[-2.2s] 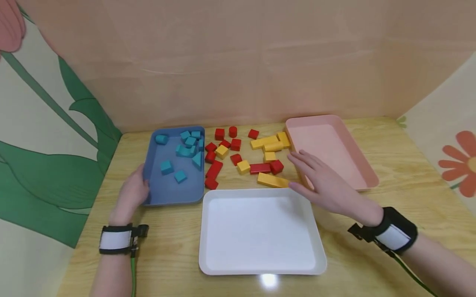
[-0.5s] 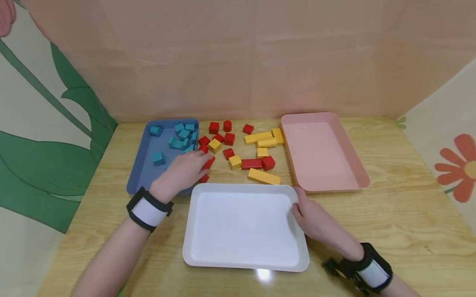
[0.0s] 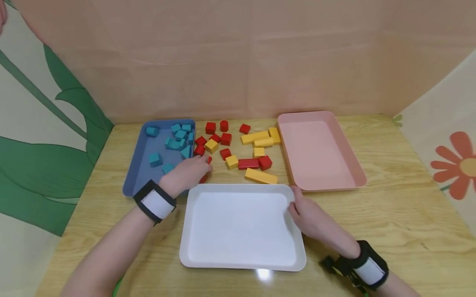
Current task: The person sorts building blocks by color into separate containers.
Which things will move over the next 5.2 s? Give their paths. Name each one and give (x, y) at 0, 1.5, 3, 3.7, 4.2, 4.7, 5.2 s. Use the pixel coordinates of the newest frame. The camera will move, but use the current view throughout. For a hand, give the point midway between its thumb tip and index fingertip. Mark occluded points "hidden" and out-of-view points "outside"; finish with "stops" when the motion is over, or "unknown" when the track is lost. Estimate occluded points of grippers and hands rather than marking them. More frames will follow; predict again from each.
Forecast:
red wedge block: (203, 178) (236, 186) (270, 203) stops
red cube: (265, 163) (265, 163) (265, 163) hidden hidden (267, 170) (229, 215)
left hand: (219, 178) (256, 188) (286, 173) (290, 171) (294, 163) (285, 176) (273, 194)

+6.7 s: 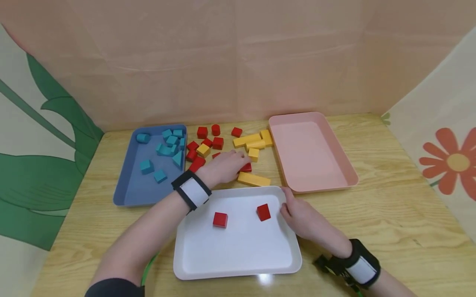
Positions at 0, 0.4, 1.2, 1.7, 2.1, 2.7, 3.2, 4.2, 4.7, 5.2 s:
red rectangular block: (245, 167) (249, 163) (251, 179) (249, 201) (242, 201) stops
red rectangular block: (196, 165) (196, 165) (196, 165) (196, 165) (196, 165) (196, 165) hidden hidden (204, 166) (200, 187)
left hand: (258, 169) (264, 164) (262, 185) (260, 207) (268, 203) (255, 191) (228, 176) (224, 171) (224, 172) (221, 193)

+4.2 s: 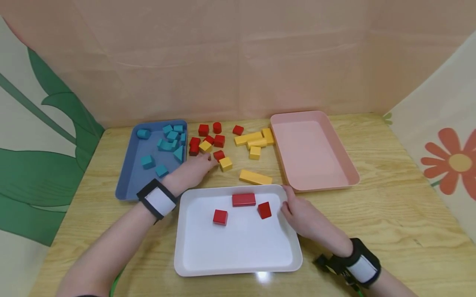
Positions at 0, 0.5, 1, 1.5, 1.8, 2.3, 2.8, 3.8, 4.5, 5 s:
red rectangular block: hidden (205, 164) (201, 185) (214, 203) (222, 216) (237, 238) stops
left hand: (225, 169) (226, 170) (223, 191) (244, 227) (255, 246) (266, 239) (261, 209) (236, 160) (238, 161) (244, 163)

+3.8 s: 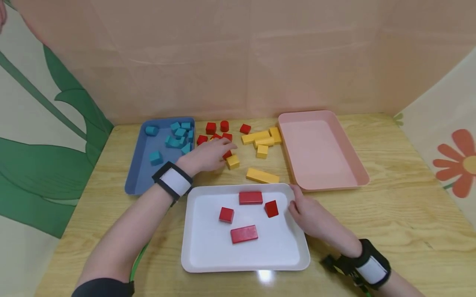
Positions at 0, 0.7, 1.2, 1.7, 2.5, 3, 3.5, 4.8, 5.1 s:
red triangular block: (227, 154) (231, 154) (234, 154) (244, 188) (255, 207) stops
left hand: (243, 158) (245, 159) (252, 160) (262, 192) (278, 211) (272, 194) (259, 164) (247, 138) (250, 137)

